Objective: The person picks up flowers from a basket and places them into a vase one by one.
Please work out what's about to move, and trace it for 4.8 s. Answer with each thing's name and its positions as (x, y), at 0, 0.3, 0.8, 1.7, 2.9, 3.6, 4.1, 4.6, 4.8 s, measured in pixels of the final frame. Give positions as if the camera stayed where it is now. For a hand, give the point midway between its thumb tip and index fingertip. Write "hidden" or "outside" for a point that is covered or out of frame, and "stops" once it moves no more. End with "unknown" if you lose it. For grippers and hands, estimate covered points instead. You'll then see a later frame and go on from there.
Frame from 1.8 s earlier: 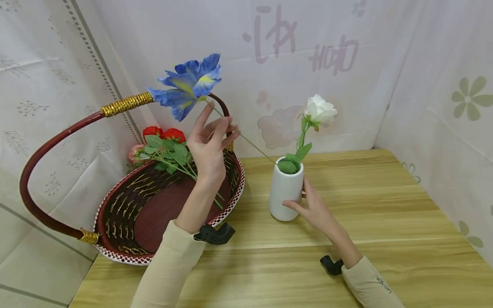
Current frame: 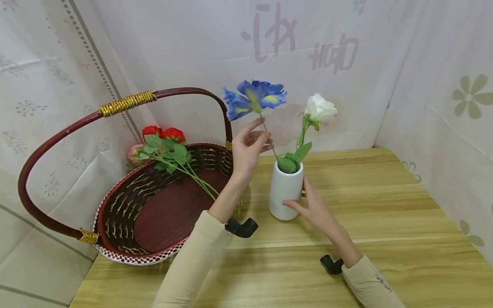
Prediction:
blue iris flower: (255, 101) (261, 102) (268, 102) (282, 114) (285, 137) stops
left hand: (260, 125) (264, 129) (270, 131) (280, 144) (281, 154) (277, 152) (276, 153) (274, 154) (271, 155)

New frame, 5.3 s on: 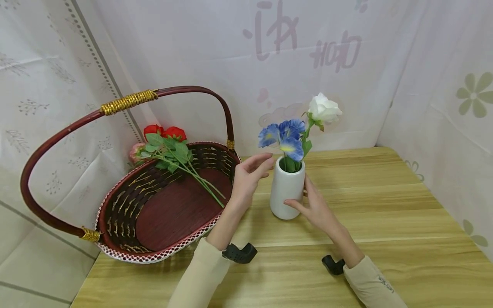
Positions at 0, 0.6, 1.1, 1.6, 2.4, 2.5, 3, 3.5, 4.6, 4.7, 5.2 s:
left hand: (266, 158) (244, 156) (223, 153) (202, 149) (174, 144) (172, 144) (159, 144) (151, 147) (155, 158) (157, 158) (161, 159)

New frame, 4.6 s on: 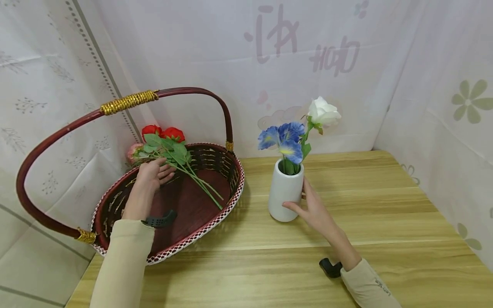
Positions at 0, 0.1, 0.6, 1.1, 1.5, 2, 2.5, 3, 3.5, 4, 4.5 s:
pink flower sprig: (146, 155) (146, 155) (146, 154) (144, 149) (141, 142) (137, 133) (133, 121) (135, 125) (144, 130) (158, 132) (174, 140)
left hand: (154, 158) (155, 159) (159, 160) (156, 160) (154, 156) (156, 147) (154, 138) (152, 136) (161, 141) (174, 148) (191, 160)

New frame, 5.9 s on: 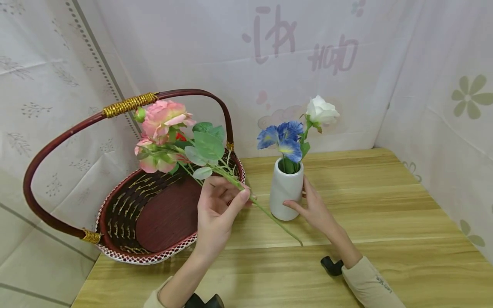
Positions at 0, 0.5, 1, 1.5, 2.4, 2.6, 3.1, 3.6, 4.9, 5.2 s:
pink flower sprig: (187, 145) (179, 132) (136, 94) (112, 71) (157, 78) (169, 78) (190, 82) (215, 81) (248, 94) (251, 98)
left hand: (233, 190) (235, 186) (208, 145) (194, 119) (221, 121) (227, 123) (241, 127) (253, 132) (265, 142) (267, 146)

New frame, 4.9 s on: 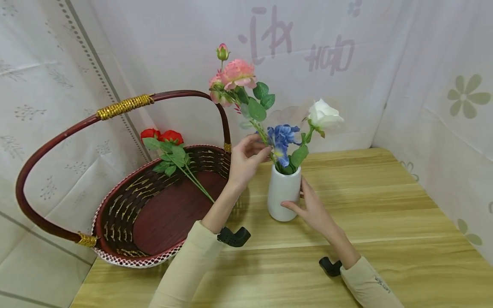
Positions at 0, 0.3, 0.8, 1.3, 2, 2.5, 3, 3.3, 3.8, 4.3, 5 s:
pink flower sprig: (244, 95) (248, 99) (251, 102) (251, 102) (253, 101) (265, 97) (254, 101) stops
left hand: (262, 142) (264, 147) (267, 149) (269, 146) (270, 147) (274, 147) (271, 146) (267, 151) (261, 151) (239, 148) (211, 142)

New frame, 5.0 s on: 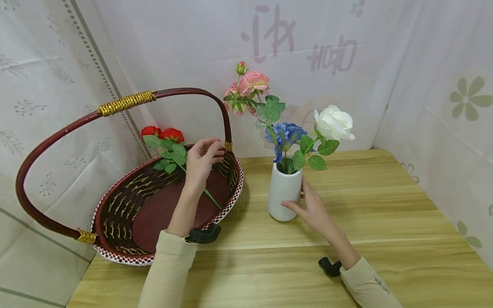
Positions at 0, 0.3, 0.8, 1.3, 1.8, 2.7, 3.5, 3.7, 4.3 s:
red rose: (173, 137) (173, 137) (173, 137) (173, 137) (173, 137) (173, 137) (171, 137) (172, 137) (152, 116)
left hand: (213, 141) (200, 137) (184, 140) (175, 148) (176, 155) (177, 160) (175, 159) (175, 157) (175, 150)

